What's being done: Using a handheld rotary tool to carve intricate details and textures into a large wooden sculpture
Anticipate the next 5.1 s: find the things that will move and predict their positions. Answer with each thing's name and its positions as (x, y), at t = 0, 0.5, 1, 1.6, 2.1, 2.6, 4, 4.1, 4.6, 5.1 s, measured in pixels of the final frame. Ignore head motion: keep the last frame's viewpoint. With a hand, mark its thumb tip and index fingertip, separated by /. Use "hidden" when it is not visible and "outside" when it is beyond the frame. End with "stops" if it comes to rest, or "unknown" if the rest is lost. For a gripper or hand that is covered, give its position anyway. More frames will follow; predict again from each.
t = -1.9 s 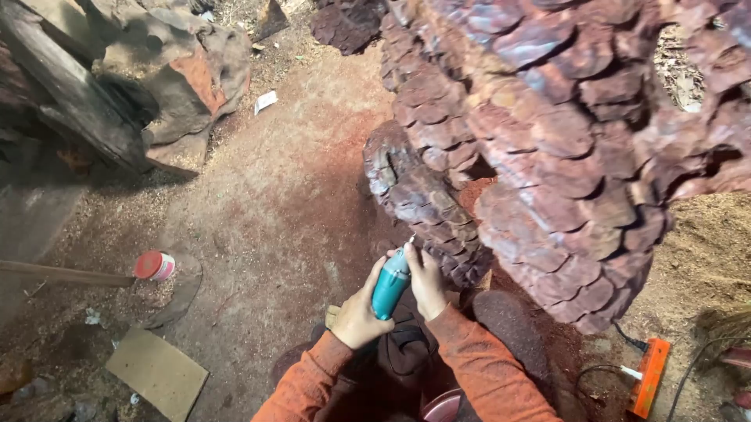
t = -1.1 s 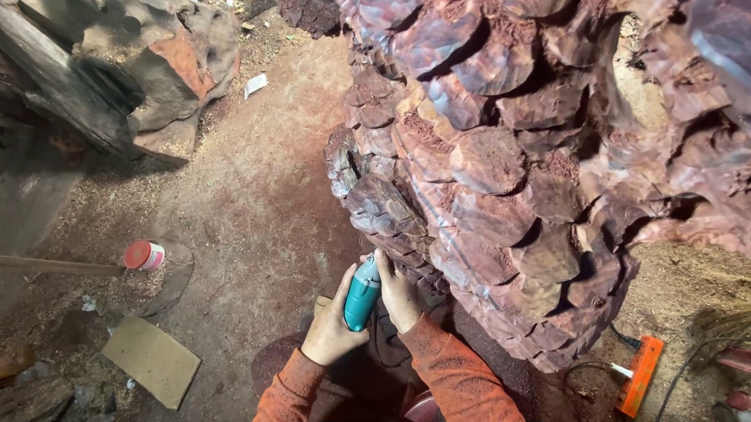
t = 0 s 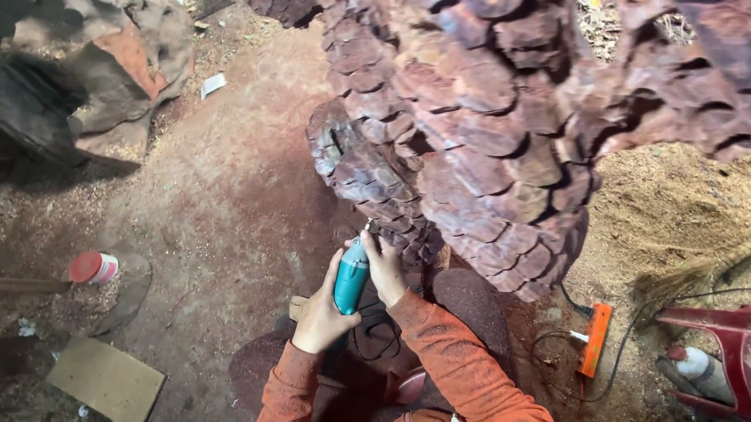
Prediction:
teal rotary carving tool: (351, 278) (352, 276) (348, 285) (347, 262) (322, 260) (299, 223) (291, 244) (294, 258) (337, 313) (324, 264)
left hand: (354, 315)/(339, 248) (364, 314)/(343, 246) (358, 322)/(336, 257) (336, 304)/(333, 235) (300, 284)/(320, 229) (306, 226)/(312, 207) (286, 243)/(305, 229) (283, 256)/(319, 234) (344, 353)/(326, 285) (306, 292)/(326, 235)
right hand: (364, 231)/(356, 238) (351, 223)/(348, 241) (352, 236)/(344, 246) (374, 217)/(358, 226) (352, 223)/(333, 226) (377, 217)/(354, 206) (360, 217)/(339, 215) (354, 228)/(333, 228) (339, 265)/(348, 279) (355, 224)/(340, 224)

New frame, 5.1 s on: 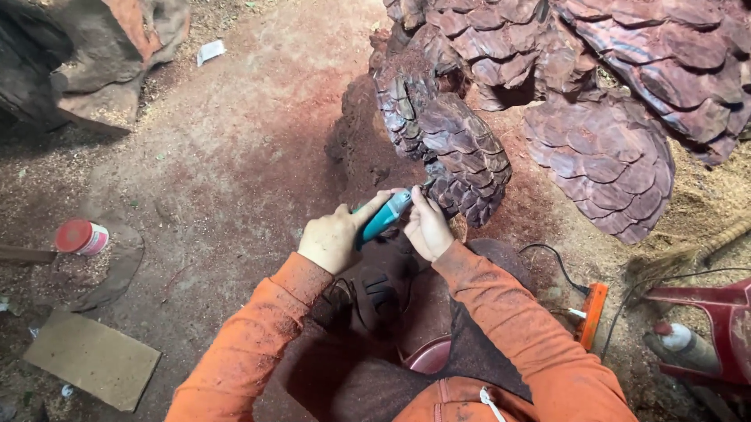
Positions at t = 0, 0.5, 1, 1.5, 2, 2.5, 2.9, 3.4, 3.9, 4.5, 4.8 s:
teal rotary carving tool: (375, 223) (365, 205) (368, 215) (372, 222) (371, 217) (374, 228) (386, 237) (389, 237) (389, 235) (390, 237) (390, 231)
left hand: (356, 250)/(382, 192) (345, 212)/(394, 177) (347, 235)/(385, 188) (348, 248)/(381, 195) (350, 241)/(388, 189) (351, 259)/(378, 201) (382, 270)/(383, 209) (386, 269)/(384, 210) (382, 268)/(385, 209) (388, 270)/(386, 211) (382, 264)/(387, 205)
right hand: (410, 183)/(391, 184) (421, 181)/(396, 179) (410, 181)/(387, 180) (408, 188)/(386, 190) (412, 185)/(390, 187) (404, 195)/(385, 202) (401, 193)/(401, 217) (405, 190)/(406, 216) (410, 188)/(402, 207) (408, 191)/(395, 202) (411, 186)/(399, 200)

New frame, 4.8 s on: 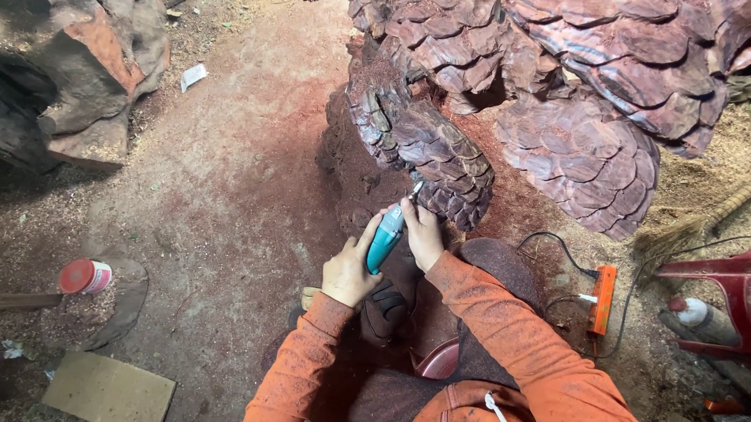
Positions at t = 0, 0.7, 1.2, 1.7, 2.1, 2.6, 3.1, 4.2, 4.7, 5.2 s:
teal rotary carving tool: (384, 241) (389, 248) (385, 254) (412, 291) (398, 276) (397, 275) (414, 282) (427, 306) (424, 315) (464, 290)
left hand: (380, 276)/(377, 216) (394, 280)/(377, 222) (386, 287)/(376, 229) (427, 315)/(394, 258) (410, 310)/(390, 242) (409, 308)/(390, 239) (433, 305)/(397, 248) (447, 324)/(407, 274) (451, 345)/(409, 294) (495, 307)/(468, 277)
right hand: (399, 195)/(389, 209) (394, 198)/(383, 210) (393, 208)/(389, 228) (406, 232)/(399, 248) (412, 225)/(402, 214) (412, 222)/(403, 216) (409, 226)/(401, 228) (412, 251)/(405, 256) (418, 266)/(422, 272) (428, 241)/(439, 242)

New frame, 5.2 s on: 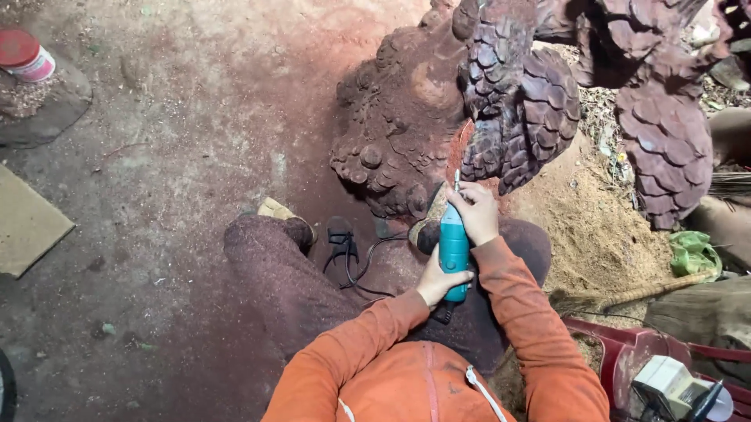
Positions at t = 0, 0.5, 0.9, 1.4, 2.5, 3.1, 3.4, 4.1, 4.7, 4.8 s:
teal rotary carving tool: (453, 249) (457, 247) (456, 247) (425, 246) (436, 199) (435, 193) (440, 210) (449, 197) stops
left hand: (472, 273)/(455, 242) (472, 271)/(458, 242) (474, 271)/(460, 242) (439, 272)/(421, 235) (432, 235)/(431, 170) (434, 229)/(435, 164) (444, 247)/(433, 178) (449, 234)/(448, 160) stops
right hand: (447, 190)/(453, 197) (447, 189)/(452, 198) (448, 188)/(452, 198) (429, 199)/(429, 209) (482, 155)/(450, 162) (485, 153)/(457, 145) (480, 158)/(452, 158) (501, 145)/(464, 143) (496, 143)/(457, 146) (491, 145)/(455, 149)

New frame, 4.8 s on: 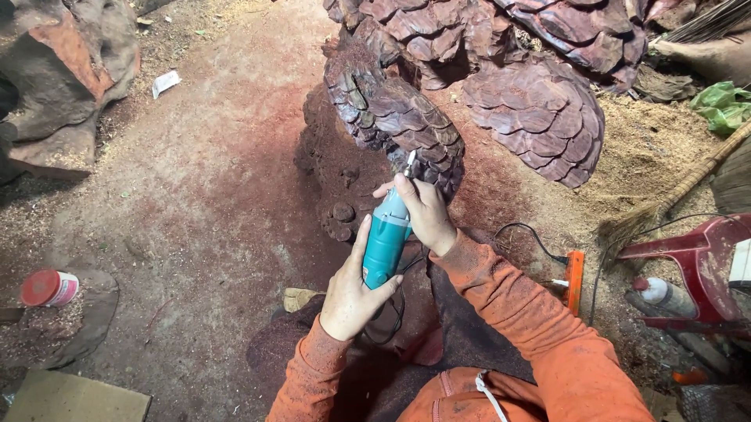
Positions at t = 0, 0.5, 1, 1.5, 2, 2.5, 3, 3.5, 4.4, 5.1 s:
teal rotary carving tool: (385, 243) (386, 239) (382, 241) (379, 244) (383, 239) (393, 242) (387, 245) (377, 237) (395, 247) (408, 251)
left hand: (403, 278)/(366, 213) (404, 274)/(369, 207) (400, 277)/(364, 212) (400, 277)/(358, 216) (399, 276)/(367, 208) (409, 279)/(374, 212) (402, 283)/(368, 214) (379, 284)/(361, 208) (411, 286)/(374, 221) (429, 287)/(384, 229)
right hand: (399, 176)/(377, 191) (405, 171)/(379, 186) (399, 172)/(374, 190) (386, 177)/(371, 192) (404, 171)/(379, 184) (409, 173)/(379, 188) (403, 176)/(375, 191) (404, 170)/(371, 189) (408, 176)/(381, 194) (409, 182)/(387, 207)

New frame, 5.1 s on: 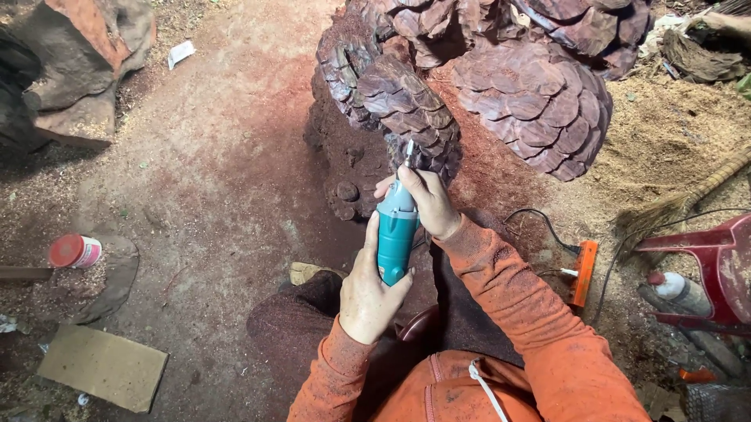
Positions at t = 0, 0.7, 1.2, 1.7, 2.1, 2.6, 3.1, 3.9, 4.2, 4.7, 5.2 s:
teal rotary carving tool: (394, 238) (401, 241) (402, 244) (397, 237) (393, 230) (390, 228) (422, 263) (414, 257) (400, 232) (407, 224) (414, 225)
left hand: (413, 275)/(371, 214) (421, 274)/(377, 215) (424, 275)/(378, 215) (418, 265)/(374, 207) (417, 259)/(370, 205) (410, 257)/(365, 201) (450, 302)/(389, 229) (403, 294)/(387, 258) (417, 289)/(391, 256) (424, 276)/(412, 241) (437, 278)/(411, 250)
right hand: (397, 167)/(375, 191) (400, 170)/(377, 192) (404, 177)/(382, 196) (404, 172)/(382, 188) (382, 170)/(380, 184) (391, 162)/(376, 187) (413, 174)/(385, 199) (424, 143)/(377, 174) (428, 130)/(377, 147) (426, 124)/(374, 137) (433, 125)/(380, 141)

